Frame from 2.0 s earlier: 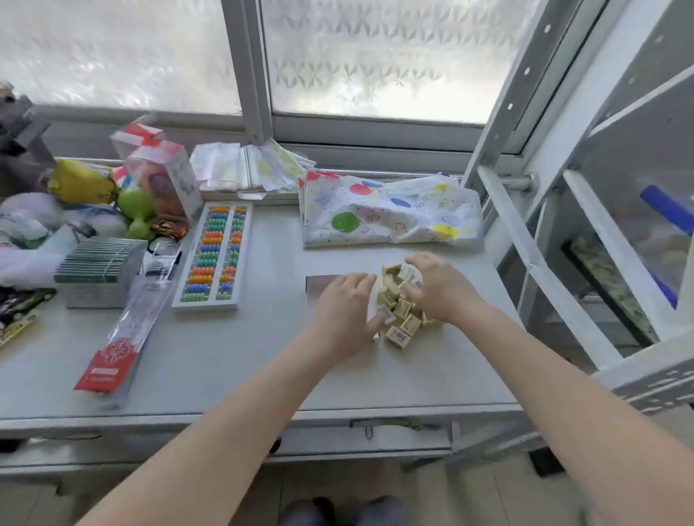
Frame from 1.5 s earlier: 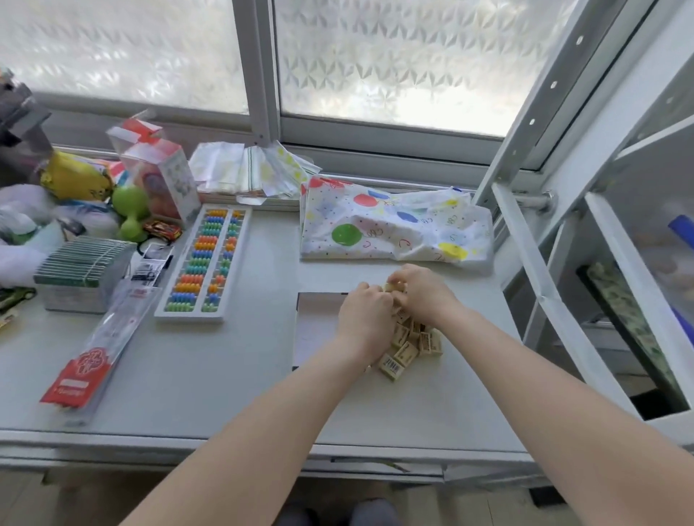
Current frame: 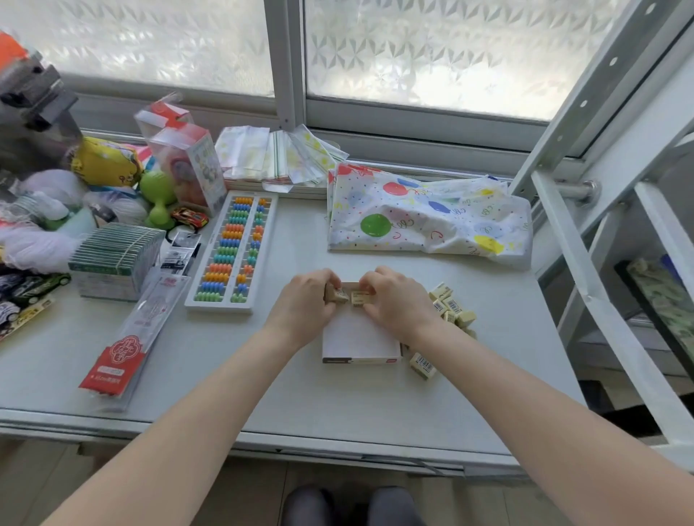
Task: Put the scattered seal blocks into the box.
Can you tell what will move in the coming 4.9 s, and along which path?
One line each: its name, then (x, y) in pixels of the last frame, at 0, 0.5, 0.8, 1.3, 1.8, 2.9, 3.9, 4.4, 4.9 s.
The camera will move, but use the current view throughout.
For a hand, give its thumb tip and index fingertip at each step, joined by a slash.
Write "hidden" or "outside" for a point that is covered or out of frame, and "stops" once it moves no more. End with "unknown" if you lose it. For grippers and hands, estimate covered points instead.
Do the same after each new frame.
left hand: (327, 301)/(337, 288) (331, 283)/(335, 284) (337, 292)/(334, 283) (410, 296)/(411, 281) (434, 296)/(436, 287) (336, 304)/(338, 292) (368, 306)/(364, 298) (401, 295)/(399, 271) (458, 318)/(444, 326)
right hand: (364, 299)/(361, 286) (372, 300)/(366, 295) (372, 300)/(371, 294) (452, 268)/(435, 249) (447, 292)/(455, 291) (390, 300)/(392, 293) (394, 299)/(390, 291) (441, 283)/(434, 262) (464, 327)/(464, 325)

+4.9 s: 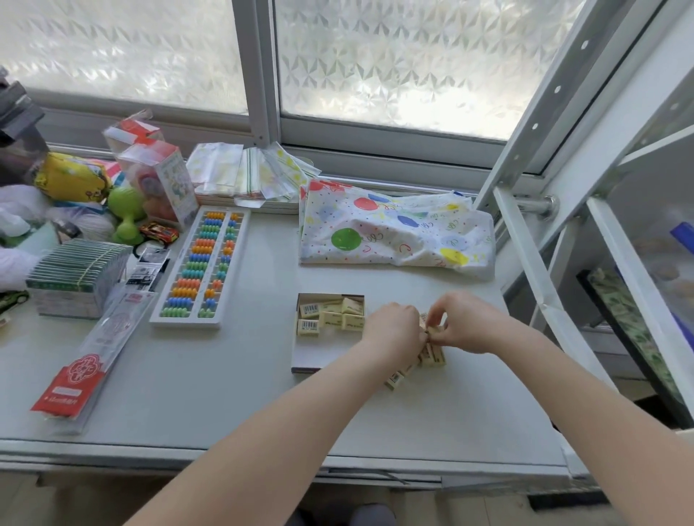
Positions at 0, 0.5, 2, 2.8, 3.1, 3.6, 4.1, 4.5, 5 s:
cream seal block: hidden (345, 308) (334, 337) hidden hidden hidden hidden hidden hidden
cream seal block: (427, 326) (388, 305) (349, 324) hidden hidden hidden hidden hidden hidden
cream seal block: (379, 348) (379, 348) hidden hidden (388, 326) (330, 349) stops
cream seal block: (405, 363) (405, 363) (405, 363) (405, 363) (408, 347) (351, 351) stops
left hand: (423, 328)/(411, 336) (352, 297)/(347, 300) (334, 339)/(326, 333) (384, 342)/(385, 326) (394, 318)/(386, 305) (350, 353)/(325, 333) (347, 354)/(328, 327) (328, 351)/(329, 325) (313, 366)/(321, 329)
right hand: (429, 336)/(430, 335) (386, 308)/(394, 299) (354, 325)/(349, 320) (418, 350)/(399, 336) (409, 344)/(405, 339) (350, 349)/(353, 338) (356, 348)/(366, 351) (361, 346)/(363, 350) (364, 345)/(361, 350)

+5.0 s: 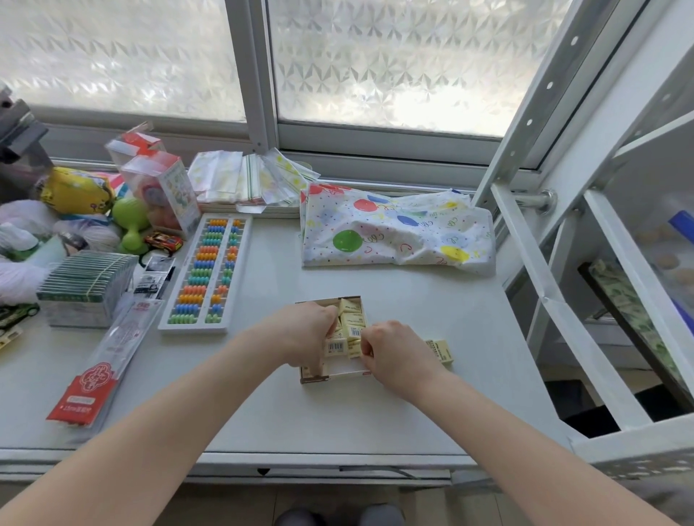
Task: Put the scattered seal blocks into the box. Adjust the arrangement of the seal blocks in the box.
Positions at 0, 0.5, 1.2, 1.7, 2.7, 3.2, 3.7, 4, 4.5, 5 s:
cream seal block: (396, 376) (396, 376) (316, 350) (311, 364) (311, 370) stops
cream seal block: hidden (432, 353) (417, 332) (347, 364) (338, 366) stops
cream seal block: (444, 351) (444, 351) (444, 351) (444, 351) (433, 337) (358, 363) stops
left hand: (320, 367)/(326, 330) (397, 342)/(390, 324) (319, 351)/(321, 341) (320, 361)/(327, 360) (307, 347)/(307, 319) (308, 351)/(307, 329) (308, 305)/(315, 297) (312, 304)/(317, 308) (316, 310)/(315, 307) (311, 316)/(323, 303)
right hand: (369, 344)/(367, 350) (430, 323)/(440, 306) (409, 328)/(418, 324) (343, 363)/(349, 370) (433, 333)/(434, 329) (358, 358)/(351, 358) (347, 337)/(346, 329) (331, 307)/(325, 315) (320, 314)/(326, 311) (318, 316)/(322, 314)

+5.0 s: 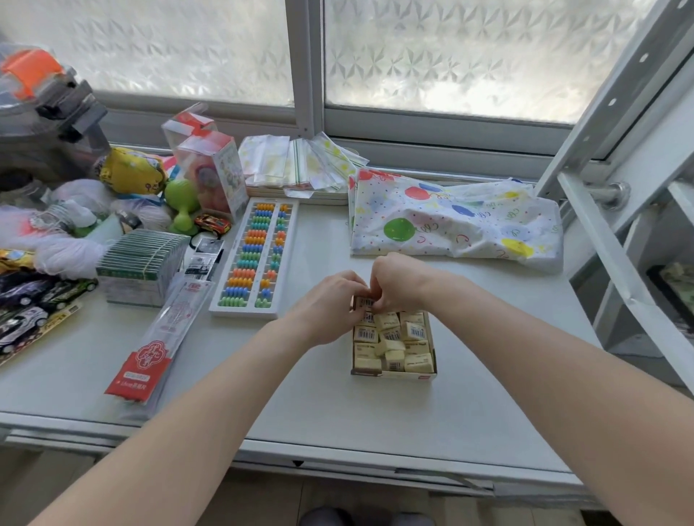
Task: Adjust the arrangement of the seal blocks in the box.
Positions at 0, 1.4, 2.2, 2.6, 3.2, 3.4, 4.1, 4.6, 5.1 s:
cream seal block: hidden hidden hidden hidden (393, 304) (391, 302) (389, 277) (386, 289) (383, 296)
left hand: (364, 306)/(375, 293) (372, 315)/(377, 290) (364, 300)/(364, 296) (368, 296)/(371, 295) (367, 299)/(371, 298) (369, 300)/(371, 296) (396, 284)/(395, 269) (378, 295)/(387, 280) (387, 300)/(385, 290)
right hand: (371, 306)/(374, 304) (386, 314)/(382, 294) (368, 299)/(371, 297) (394, 316)/(392, 302) (388, 311)/(387, 299) (389, 310)/(389, 294) (376, 292)/(399, 283) (395, 301)/(417, 302) (383, 308)/(389, 301)

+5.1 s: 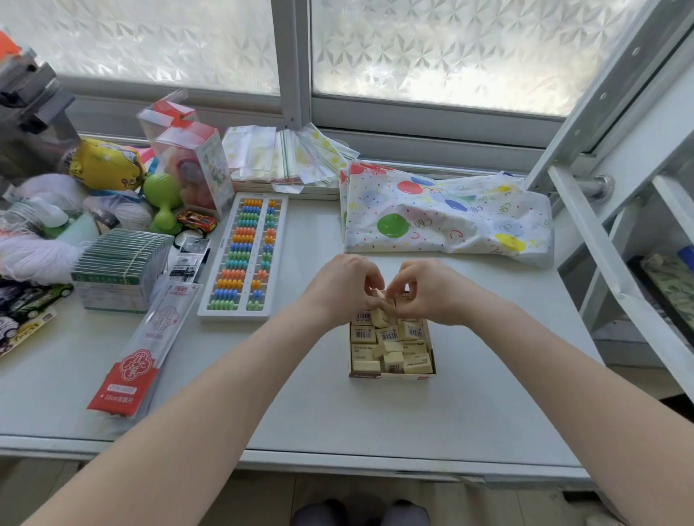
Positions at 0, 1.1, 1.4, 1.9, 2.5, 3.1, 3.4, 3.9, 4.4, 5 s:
left hand: (384, 300)/(382, 289) (369, 301)/(373, 298) (369, 299)/(373, 294) (364, 299)/(372, 294) (363, 306)/(374, 312) (371, 317)/(373, 299) (365, 310)/(374, 305) (381, 315)/(371, 304) (389, 314)/(389, 301) (385, 311)/(383, 301)
right hand: (381, 308)/(385, 300) (370, 298)/(374, 297) (378, 293)/(382, 292) (371, 303)/(387, 293) (383, 329)/(376, 317) (383, 321)/(384, 309) (384, 323)/(383, 309) (393, 325)/(388, 313) (408, 328)/(405, 328) (400, 315)/(413, 321)

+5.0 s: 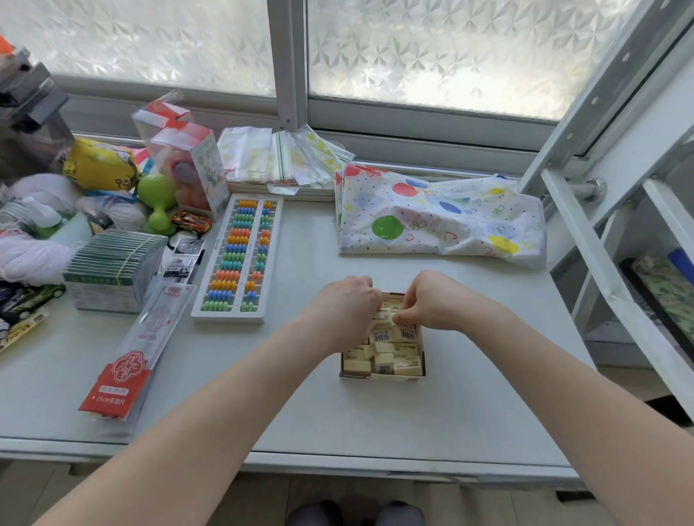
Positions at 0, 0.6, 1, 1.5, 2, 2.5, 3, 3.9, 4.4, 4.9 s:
cream seal block: hidden hidden hidden hidden hidden (357, 319) (350, 318) (361, 297) (363, 307) (353, 316)
left hand: (379, 313)/(377, 302) (367, 305)/(374, 307) (379, 313)/(390, 307) (386, 316)/(389, 303) (381, 316)/(381, 285) (352, 314)/(358, 293) (361, 326)/(356, 307) (359, 308)/(366, 305) (358, 323)/(365, 296) (352, 323)/(347, 292)
right hand: (393, 316)/(407, 323) (392, 316)/(409, 319) (395, 321)/(402, 317) (404, 324)/(404, 319) (404, 325)/(417, 314) (368, 316)/(363, 302) (357, 331)/(368, 314) (378, 292)/(367, 292) (374, 318)/(365, 297) (353, 323)/(353, 309)

